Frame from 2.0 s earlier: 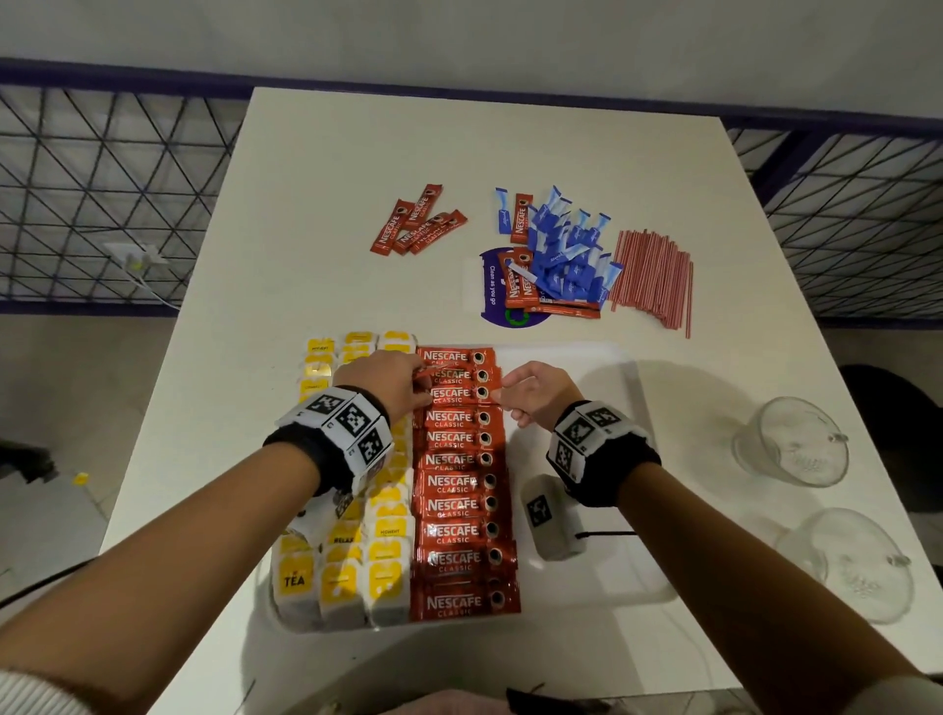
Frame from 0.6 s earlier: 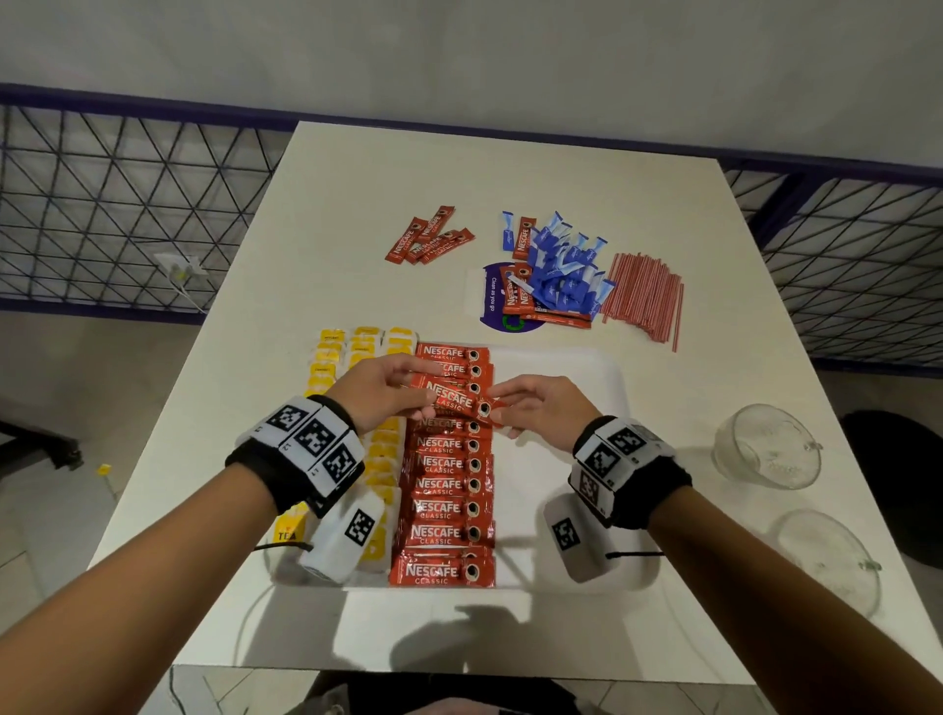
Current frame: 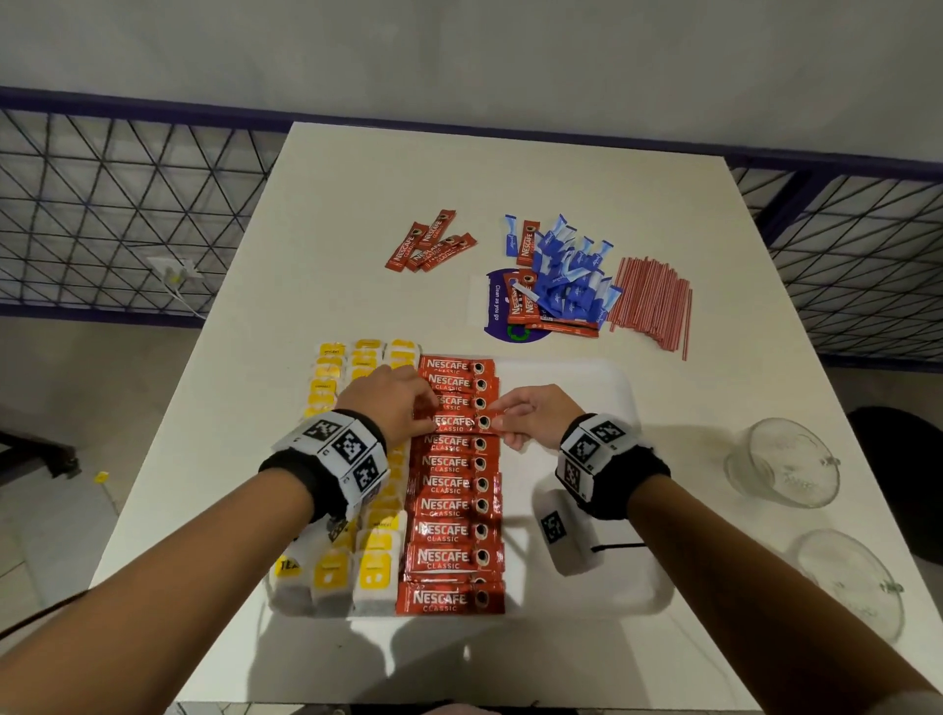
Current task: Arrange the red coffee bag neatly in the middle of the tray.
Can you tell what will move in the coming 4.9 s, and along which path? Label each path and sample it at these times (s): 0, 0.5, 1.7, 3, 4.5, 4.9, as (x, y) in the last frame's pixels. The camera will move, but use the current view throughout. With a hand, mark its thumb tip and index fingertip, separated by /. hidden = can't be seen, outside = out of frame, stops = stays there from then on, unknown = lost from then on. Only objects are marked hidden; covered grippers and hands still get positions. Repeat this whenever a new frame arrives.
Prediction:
bunch of red Nescafe sachets: (429, 246) (429, 246) (429, 246) (438, 262) (394, 246) (370, 248)
small stack of red Nescafe sachets: (520, 296) (520, 296) (520, 296) (493, 279) (422, 244) (384, 245)
red Nescafe sachet: (567, 329) (567, 329) hidden hidden (449, 229) (445, 273)
left hand: (442, 415)/(438, 395) (441, 417)/(439, 396) (416, 260)/(386, 233) (424, 279)/(412, 267) (427, 218)/(426, 238) (390, 228)/(395, 235)
right hand: (494, 425)/(488, 418) (489, 423)/(499, 412) (552, 305)/(556, 312) (486, 296)/(498, 302) (415, 253)/(422, 236) (460, 280)/(439, 261)

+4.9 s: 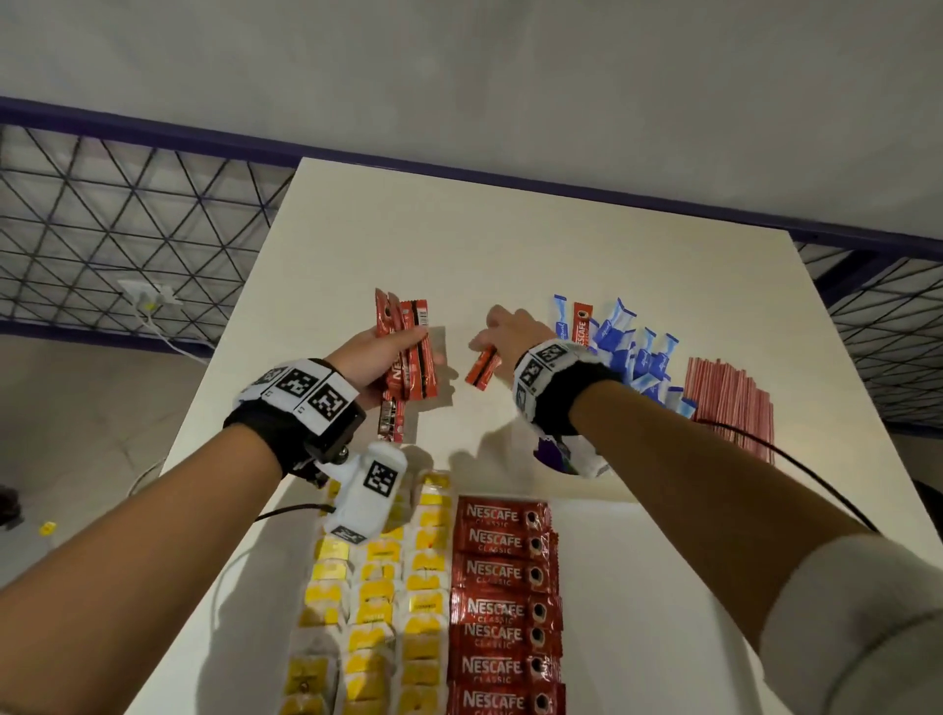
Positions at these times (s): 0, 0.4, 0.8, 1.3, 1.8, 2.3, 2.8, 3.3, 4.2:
bunch of red Nescafe sachets: (401, 354) (400, 349) (418, 348) (434, 365) (518, 609) (481, 676) (456, 599) (491, 609) (473, 614)
red Nescafe sachet: (483, 367) (526, 295) (553, 298) (598, 303) (617, 520) (652, 643) (601, 619) (598, 612) (538, 657)
red Nescafe sachet: (581, 326) (580, 324) (580, 322) (562, 324) (551, 515) (530, 645) (512, 634) (507, 628) hidden
left hand: (428, 328)/(434, 339) (437, 342)/(431, 335) (451, 346)/(446, 338) (474, 374)/(466, 366) (580, 579)/(537, 633) (490, 680)/outside (462, 616)/(435, 585) (486, 629)/(469, 577) (512, 629)/(474, 645)
right hand: (501, 378)/(475, 349) (530, 307)/(527, 300) (581, 355)/(588, 333) (569, 319)/(575, 344) (555, 509)/(587, 500) (589, 641)/(594, 652) (576, 660)/(570, 646) (555, 642)/(569, 647) (527, 699)/(499, 597)

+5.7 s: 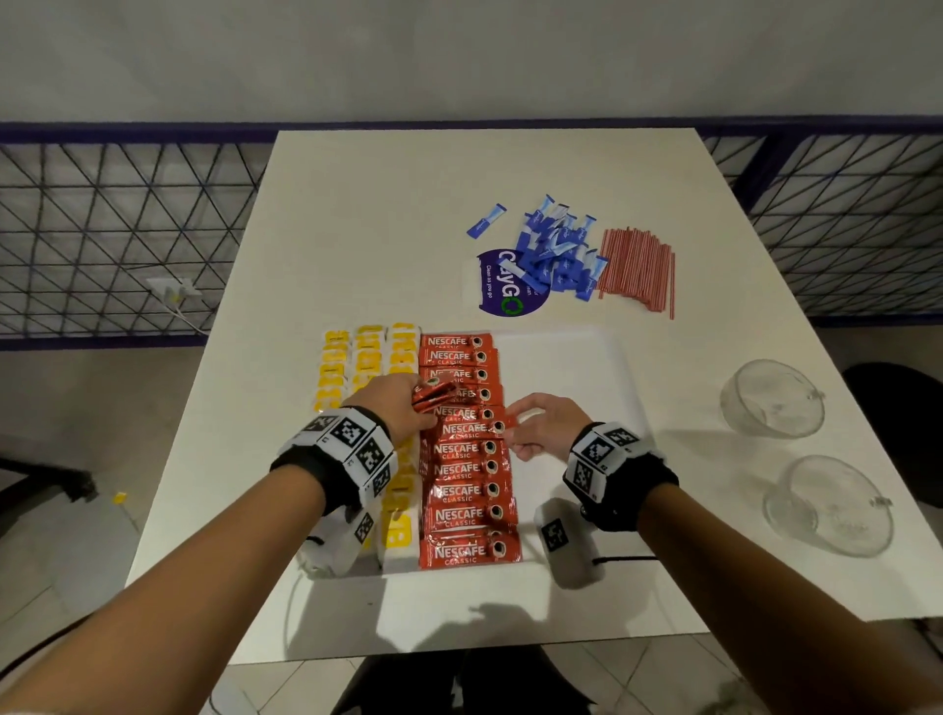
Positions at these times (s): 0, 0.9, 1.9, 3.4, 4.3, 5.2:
bunch of red Nescafe sachets: (436, 394) (444, 401) (421, 393) (435, 393) (442, 424) (406, 310)
red Nescafe sachet: hidden hidden (458, 394) (496, 395) (467, 443) hidden
left hand: (437, 414)/(427, 398) (442, 413)/(437, 385) (458, 406)/(462, 410) (465, 426)/(455, 409) (438, 442)/(431, 414) (437, 295)/(440, 313)
right hand: (505, 442)/(506, 423) (485, 424)/(503, 414) (463, 373)/(480, 360) (492, 396)/(495, 389) (499, 442)/(511, 429) (424, 394)/(431, 380)

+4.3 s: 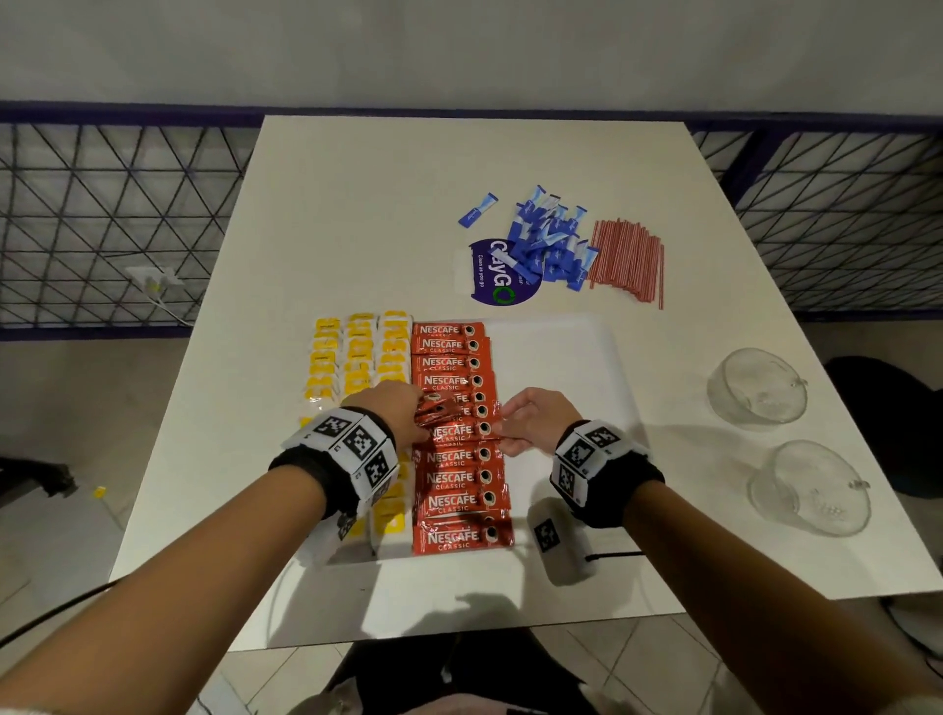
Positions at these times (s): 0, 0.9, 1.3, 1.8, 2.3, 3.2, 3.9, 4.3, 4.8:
bunch of red Nescafe sachets: (435, 411) (400, 295) (353, 298) (377, 365) (392, 356) (420, 388) (440, 426) (441, 423) (440, 396)
red Nescafe sachet: hidden (421, 351) (430, 357) (444, 371) (463, 392) (476, 407) (462, 453) (462, 452) hidden
left hand: (431, 430)/(424, 402) (431, 281)/(435, 299) (376, 271)/(378, 278) (410, 323)/(420, 359) (435, 380)/(417, 368) (443, 419)/(439, 412) (443, 447)/(429, 417) (444, 445)/(429, 419) (493, 414)/(493, 417)
right hand: (492, 429)/(504, 416) (418, 380)/(425, 367) (441, 399)/(445, 394) (479, 378)/(466, 351) (475, 406)/(470, 389) (483, 400)/(485, 407) (496, 455)/(501, 444) (492, 450)/(506, 440) (462, 391)/(467, 378)

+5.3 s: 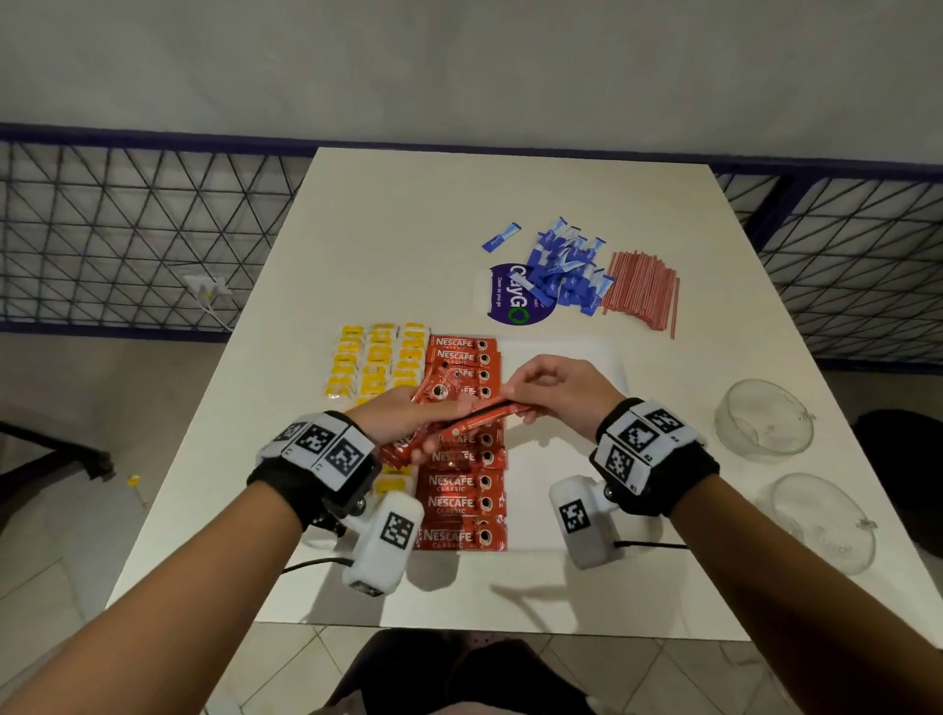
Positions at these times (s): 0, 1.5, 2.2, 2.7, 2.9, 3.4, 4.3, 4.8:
bunch of red Nescafe sachets: (426, 401) (396, 415) (441, 452) (437, 452) (436, 439) (436, 417) (438, 437) (425, 466)
red Nescafe sachet: (479, 419) (462, 430) (463, 478) (462, 478) (463, 475) hidden hidden hidden
red Nescafe sachet: hidden hidden hidden hidden hidden (454, 423) (479, 468) (465, 488)
left hand: (479, 408)/(465, 430) (439, 425)/(424, 435) (441, 479)/(437, 446) (443, 473)/(437, 443) (450, 466)/(443, 453) (471, 441)/(454, 461) (470, 466)/(462, 455) (452, 491)/(446, 475)
right hand: (501, 393)/(508, 390) (485, 430)/(489, 416) (488, 482)/(501, 468) (489, 478)/(508, 475) (489, 460)/(509, 461) (467, 428)/(480, 421) (483, 477)/(492, 466) (495, 493)/(495, 482)

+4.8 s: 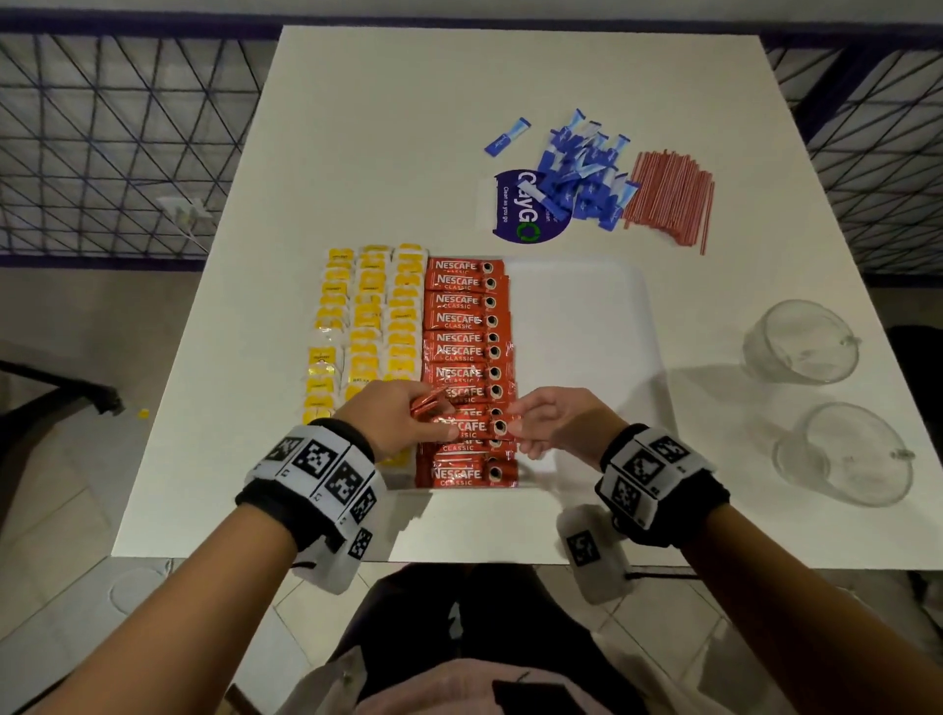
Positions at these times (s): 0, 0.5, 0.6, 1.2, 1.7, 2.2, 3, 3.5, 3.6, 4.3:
bunch of red Nescafe sachets: (429, 404) (436, 412) (436, 413) (443, 404) (431, 379) (400, 375) (435, 424) (437, 425) (436, 424) (453, 304)
red Nescafe sachet: hidden hidden hidden hidden (478, 390) (473, 402) (469, 449) (468, 452) stops
left hand: (459, 429)/(452, 413) (455, 437)/(447, 403) (455, 436)/(447, 400) (462, 427)/(461, 407) (466, 403)/(462, 413) (441, 403)/(454, 399) (447, 445)/(449, 428) (449, 445)/(447, 416) (449, 446)/(445, 418) (462, 322)/(466, 318)
right hand: (505, 430)/(505, 419) (502, 437)/(511, 425) (502, 438)/(516, 424) (485, 410)/(501, 393) (498, 383)/(508, 386) (517, 397)/(511, 390) (507, 447)/(510, 437) (501, 447)/(505, 439) (501, 447)/(508, 437) (471, 307)/(472, 301)

